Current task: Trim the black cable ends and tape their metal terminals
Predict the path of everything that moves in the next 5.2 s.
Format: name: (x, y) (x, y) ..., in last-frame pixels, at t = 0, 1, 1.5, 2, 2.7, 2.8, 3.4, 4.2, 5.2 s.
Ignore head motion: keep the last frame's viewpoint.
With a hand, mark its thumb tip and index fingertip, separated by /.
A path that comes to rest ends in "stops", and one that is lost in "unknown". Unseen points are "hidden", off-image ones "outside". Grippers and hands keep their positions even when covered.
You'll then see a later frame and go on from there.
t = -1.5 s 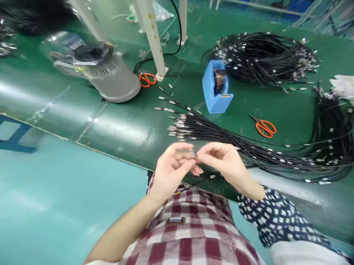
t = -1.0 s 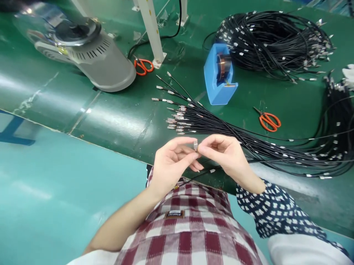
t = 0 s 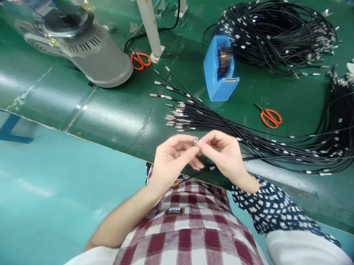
left hand: (201, 147)/(197, 141) (196, 142)/(194, 141) (197, 142)/(194, 143) (199, 146)/(196, 143) (198, 144)/(195, 144) (199, 145)/(196, 145) (199, 146)/(197, 145) (198, 145)/(195, 149) (193, 139)/(192, 142)

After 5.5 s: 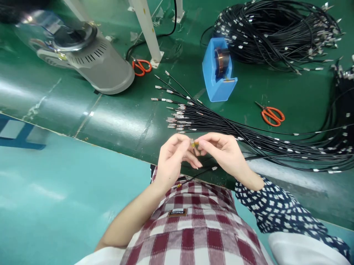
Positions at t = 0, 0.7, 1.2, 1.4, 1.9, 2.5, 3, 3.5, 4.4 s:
left hand: (192, 140)/(191, 143) (192, 141)/(194, 137) (198, 148)/(196, 139) (197, 148)/(193, 132) (198, 148)/(196, 133) (199, 148)/(197, 133) (200, 149)/(197, 134) (199, 147)/(197, 136) (193, 140)/(189, 142)
right hand: (197, 141)/(195, 146) (196, 142)/(196, 146) (198, 141)/(198, 144) (197, 143)/(197, 145) (194, 145)/(198, 147) (194, 144)/(199, 147) (194, 143)/(198, 147) (193, 147)/(198, 148) (201, 137)/(194, 137)

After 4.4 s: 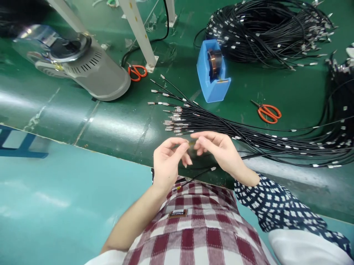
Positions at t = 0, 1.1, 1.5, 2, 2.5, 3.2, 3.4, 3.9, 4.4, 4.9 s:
left hand: (190, 142)/(186, 144) (191, 144)/(189, 143) (195, 148)/(189, 150) (196, 148)/(192, 151) (198, 148)/(194, 152) (187, 143)/(187, 141) (188, 139)/(193, 137) (190, 143)/(190, 141) (189, 144)/(191, 141) (187, 145)/(193, 144)
right hand: (196, 138)/(191, 139) (193, 144)/(195, 150) (193, 144)/(193, 148) (191, 143)/(195, 149) (194, 145)/(195, 147) (190, 149)/(189, 150) (191, 149)/(189, 153) (189, 152)/(194, 157) stops

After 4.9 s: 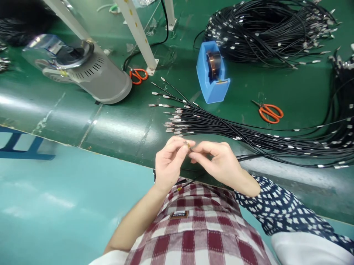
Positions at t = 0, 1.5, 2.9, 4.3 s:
black cable with amber-taped metal terminal: (189, 147) (189, 149) (174, 167) (176, 176)
left hand: (187, 146)/(192, 145) (192, 141)/(188, 145) (138, 142)/(151, 153) (183, 148)/(178, 135)
right hand: (190, 153)/(193, 160) (192, 151)/(193, 157) (186, 171)/(181, 168) (198, 140)/(196, 142)

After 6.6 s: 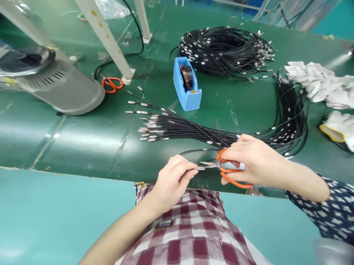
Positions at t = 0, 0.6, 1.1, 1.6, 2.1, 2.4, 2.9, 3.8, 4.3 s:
black cable with metal terminal: (197, 169) (201, 174) (201, 178) (200, 179) (201, 182) (201, 181) (200, 182) (196, 159) (194, 162)
orange-handled scissors: (227, 167) (230, 173) (228, 177) (230, 181) (230, 183) (228, 181) (227, 183) (228, 157) (221, 163)
left hand: (195, 169)/(198, 170) (197, 177)/(203, 172) (197, 180)/(203, 176) (195, 182)/(202, 176) (196, 184)/(202, 179) (195, 184)/(201, 178) (196, 184)/(202, 179) (190, 159)/(196, 158) (193, 163)/(197, 165)
right hand: (220, 174)/(230, 169) (226, 171)/(242, 174) (226, 173)/(241, 176) (229, 178)/(243, 177) (231, 181)/(246, 181) (230, 180)/(246, 179) (228, 177)/(243, 180) (218, 164)/(239, 158) (216, 165)/(227, 161)

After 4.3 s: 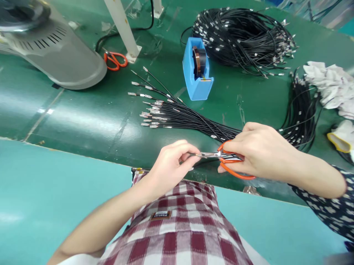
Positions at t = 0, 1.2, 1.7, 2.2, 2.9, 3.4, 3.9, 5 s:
black cable with metal terminal: (197, 155) (197, 161) (196, 162) (196, 164) (195, 162) (176, 139) (152, 142) hidden
orange-handled scissors: (227, 158) (227, 166) (224, 166) (222, 168) (222, 168) (247, 117) (245, 116) hidden
left hand: (197, 155)/(200, 158) (197, 161)/(200, 163) (194, 161)/(199, 164) (195, 163)/(199, 166) (194, 161)/(197, 164) (178, 143)/(183, 144) (149, 133)/(154, 135) unknown
right hand: (220, 160)/(231, 157) (219, 169)/(240, 168) (218, 167)/(237, 167) (216, 172)/(233, 166) (218, 165)/(234, 168) (240, 118)/(246, 125) (248, 111)/(248, 116) outside

